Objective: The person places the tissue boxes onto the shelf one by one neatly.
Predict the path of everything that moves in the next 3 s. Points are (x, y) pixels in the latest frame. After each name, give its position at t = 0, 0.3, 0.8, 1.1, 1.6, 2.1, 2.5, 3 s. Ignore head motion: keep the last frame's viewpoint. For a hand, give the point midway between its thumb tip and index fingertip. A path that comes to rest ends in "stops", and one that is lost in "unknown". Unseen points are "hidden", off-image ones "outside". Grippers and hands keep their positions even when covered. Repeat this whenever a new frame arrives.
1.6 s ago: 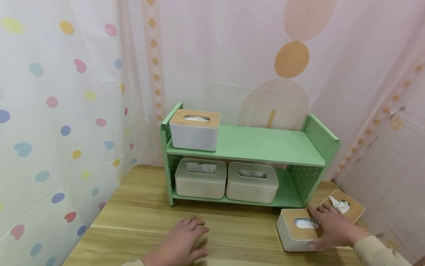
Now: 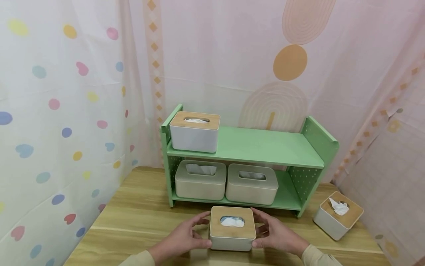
white tissue box with wooden lid: (232, 228) (231, 228) (231, 228) (231, 229) (231, 229) (235, 225) (245, 210) (260, 173)
left hand: (202, 225) (203, 222) (203, 222) (203, 221) (203, 221) (206, 217) (213, 202) (224, 164)
right hand: (241, 222) (241, 221) (240, 221) (240, 222) (240, 222) (247, 217) (257, 203) (275, 165)

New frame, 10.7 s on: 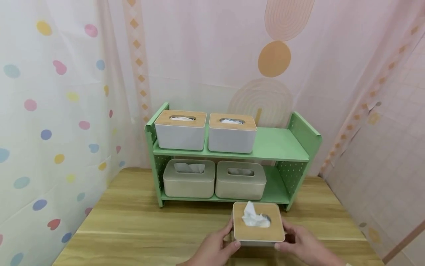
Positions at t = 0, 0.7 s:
white wooden-lid tissue box with protruding tissue: (258, 225) (287, 151)
left hand: (228, 225) (254, 154)
right hand: (263, 226) (295, 156)

